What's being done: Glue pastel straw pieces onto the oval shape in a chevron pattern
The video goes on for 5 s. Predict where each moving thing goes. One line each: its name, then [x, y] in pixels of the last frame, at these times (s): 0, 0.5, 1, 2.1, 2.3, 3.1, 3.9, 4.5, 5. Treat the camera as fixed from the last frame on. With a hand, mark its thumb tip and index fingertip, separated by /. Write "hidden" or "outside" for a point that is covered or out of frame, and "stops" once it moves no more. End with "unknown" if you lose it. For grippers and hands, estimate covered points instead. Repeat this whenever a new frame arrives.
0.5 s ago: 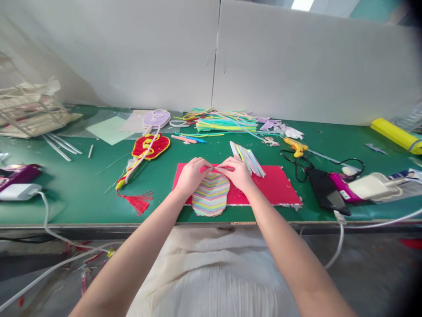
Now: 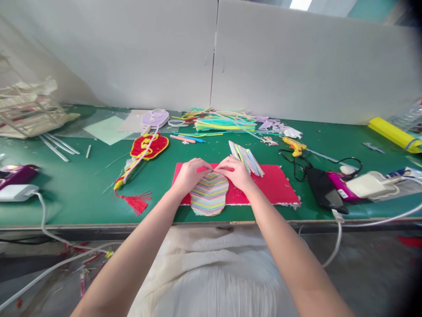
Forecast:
left hand: [211, 170]/[212, 171] [212, 175]/[213, 177] [211, 174]/[211, 175] [211, 170]/[211, 171] [208, 169]/[208, 170] [205, 166]/[203, 168] [212, 176]/[207, 169] stops
right hand: [215, 170]/[214, 171] [215, 175]/[215, 176] [217, 174]/[216, 169] [225, 161]/[222, 165] [223, 161]/[222, 164] [228, 156]/[226, 160] [223, 160]/[222, 164] stops

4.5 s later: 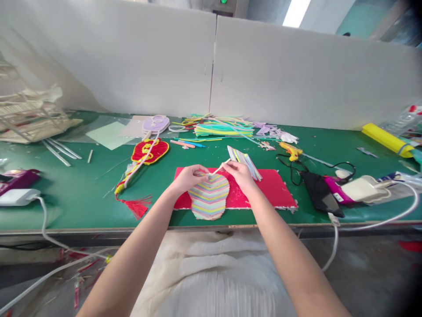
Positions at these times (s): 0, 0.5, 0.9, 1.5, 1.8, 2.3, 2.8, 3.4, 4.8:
right hand: [223, 165]/[221, 168] [222, 165]/[220, 169] [222, 165]/[220, 167] [222, 166]/[220, 168] [221, 166]/[220, 168] [264, 157]/[262, 163] [308, 173]/[304, 174] [248, 166]/[244, 167] [189, 126]/[188, 126]

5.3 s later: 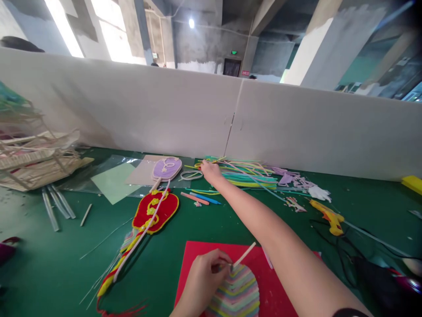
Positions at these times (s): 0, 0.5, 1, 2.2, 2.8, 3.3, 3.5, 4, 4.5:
pale pastel straw piece: [244, 255] [243, 254] [243, 253] [248, 268] [248, 268] [248, 268] [248, 267] [263, 267] [274, 272]
red and yellow handled scissors: [204, 166] [234, 139] [276, 170] [266, 244] [288, 272] [292, 279] [299, 287] [298, 277] [316, 270]
left hand: [226, 271]/[231, 267] [228, 268]/[231, 266] [230, 261]/[231, 248] [264, 246]/[262, 237] [229, 254]/[228, 254] [206, 238]/[209, 234] [224, 255]/[229, 252] [242, 263]/[244, 266] [248, 262]/[249, 261]
right hand: [200, 170]/[201, 166] [249, 135]/[245, 140] [309, 178]/[299, 182] [281, 256]/[280, 231] [271, 264]/[270, 254] [276, 272]/[277, 265] [282, 282]/[286, 280] [272, 273]/[279, 265] [275, 258]/[283, 257]

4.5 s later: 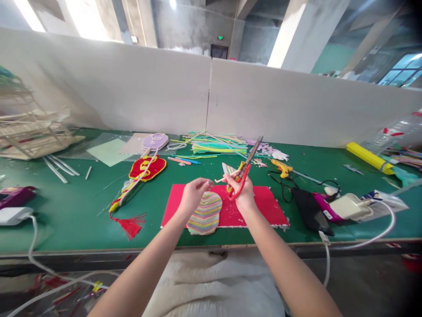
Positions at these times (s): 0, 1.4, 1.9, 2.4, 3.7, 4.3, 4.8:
pale pastel straw piece: [222, 179] [212, 168] [219, 174] [224, 176] [223, 180] stops
red and yellow handled scissors: [243, 171] [231, 201] [229, 201] [231, 202] hidden [245, 186] [249, 189]
short pale straw snippet: hidden hidden hidden hidden [209, 180] [200, 183] [198, 184]
left hand: [210, 182]/[212, 184] [200, 170]/[201, 175] [208, 175]/[209, 179] [211, 177]/[212, 181] [208, 181]/[209, 184] [199, 184]/[201, 186] [197, 186]/[199, 187]
right hand: [225, 174]/[232, 177] [230, 203]/[233, 206] [226, 201]/[234, 202] [227, 199]/[232, 207] unknown

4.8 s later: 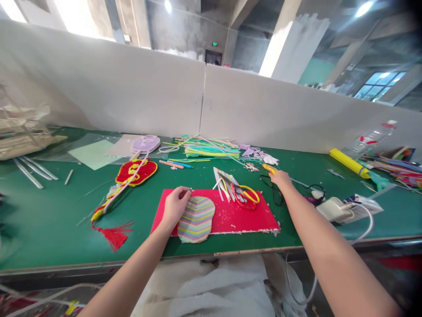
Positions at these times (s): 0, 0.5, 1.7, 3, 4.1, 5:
yellow hot glue gun: [272, 170] [272, 171] [248, 163] [226, 192] [233, 191] [231, 191]
left hand: [190, 192]/[192, 193] [191, 192]/[193, 193] [191, 191]/[192, 193] [189, 194]/[192, 195] [198, 196]/[198, 198] [174, 183]/[179, 179]
right hand: [270, 174]/[275, 175] [269, 174]/[273, 173] [238, 173]/[249, 169] [227, 198]/[234, 191] stops

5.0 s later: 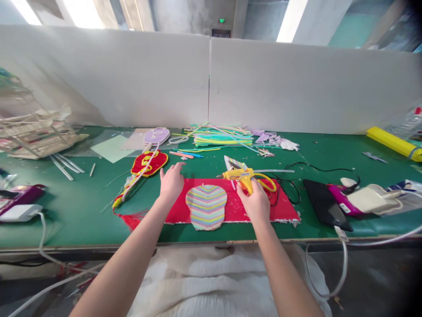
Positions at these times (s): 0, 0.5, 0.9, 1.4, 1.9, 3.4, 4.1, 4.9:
yellow hot glue gun: [241, 177] [242, 176] [243, 177] [242, 177] [242, 176] [240, 178] [233, 179] [232, 179]
left hand: [184, 173]/[188, 168] [204, 187]/[209, 184] [205, 188]/[209, 188] [201, 184]/[206, 183] stops

